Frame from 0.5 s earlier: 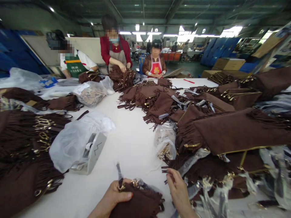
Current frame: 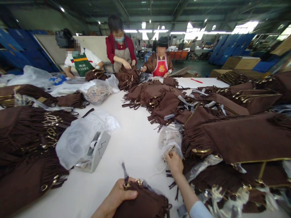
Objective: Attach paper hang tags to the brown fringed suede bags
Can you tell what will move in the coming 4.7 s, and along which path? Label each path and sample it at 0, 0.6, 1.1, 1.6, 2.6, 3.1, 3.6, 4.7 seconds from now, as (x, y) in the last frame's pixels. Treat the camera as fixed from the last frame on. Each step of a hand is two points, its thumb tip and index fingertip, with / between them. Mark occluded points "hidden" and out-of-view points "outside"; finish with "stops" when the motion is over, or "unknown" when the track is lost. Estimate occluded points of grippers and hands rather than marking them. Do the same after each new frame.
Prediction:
brown fringed suede bag: (141, 204) (141, 197) (121, 205) (121, 205) outside (132, 212) outside outside
kraft paper hang tag with string: hidden (174, 160) (164, 181) (166, 177) hidden hidden hidden hidden
left hand: (138, 195)/(142, 187) (129, 177)/(125, 171) (158, 173)/(160, 178) (143, 175)/(145, 177) (139, 185)/(139, 186) (139, 182)/(139, 179) (138, 198)/(139, 186) (140, 208)/(141, 199)
right hand: (168, 154)/(168, 157) (180, 164)/(181, 169) (173, 180)/(172, 186) (173, 184)/(171, 189) (154, 202)/(152, 201) (152, 192)/(149, 188) (145, 189)/(143, 188) (144, 189)/(142, 189)

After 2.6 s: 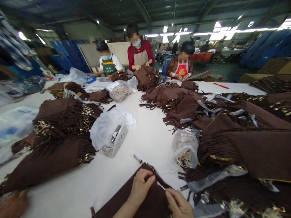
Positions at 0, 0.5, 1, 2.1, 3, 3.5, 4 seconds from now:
brown fringed suede bag: (146, 201) (147, 196) (144, 202) (144, 209) (145, 215) stops
left hand: (153, 176)/(153, 177) (152, 175)/(152, 172) (153, 186)/(154, 177) (154, 195)/(154, 188) (154, 201)/(154, 193) (153, 188)/(152, 176) (142, 162)/(143, 166)
right hand: (167, 193)/(164, 194) (166, 184)/(162, 182) (159, 180)/(156, 179) (159, 180)/(155, 180) (158, 188)/(157, 192) (159, 192)/(160, 195) (161, 192)/(159, 196)

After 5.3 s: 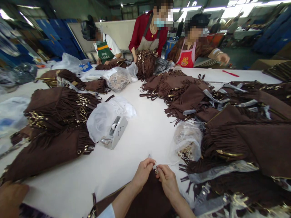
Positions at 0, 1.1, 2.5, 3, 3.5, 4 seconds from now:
kraft paper hang tag with string: hidden hidden (158, 177) (158, 181) (153, 176) (152, 166)
left hand: (154, 165)/(157, 165) (155, 167)/(158, 169) (151, 176)/(150, 174) (152, 167)/(150, 168) (158, 199)/(164, 194) (149, 169)/(153, 166)
right hand: (159, 168)/(154, 169) (160, 168)/(156, 167) (156, 178)/(160, 177) (160, 180)/(162, 181) (157, 175)/(157, 177) (161, 172)/(159, 175)

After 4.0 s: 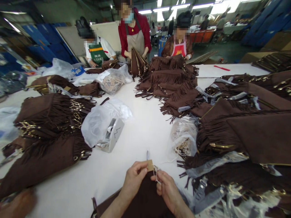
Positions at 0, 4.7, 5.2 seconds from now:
brown fringed suede bag: (143, 200) (112, 178) (96, 188)
left hand: (146, 169)/(150, 165) (136, 170)/(144, 180) (127, 175)/(130, 164)

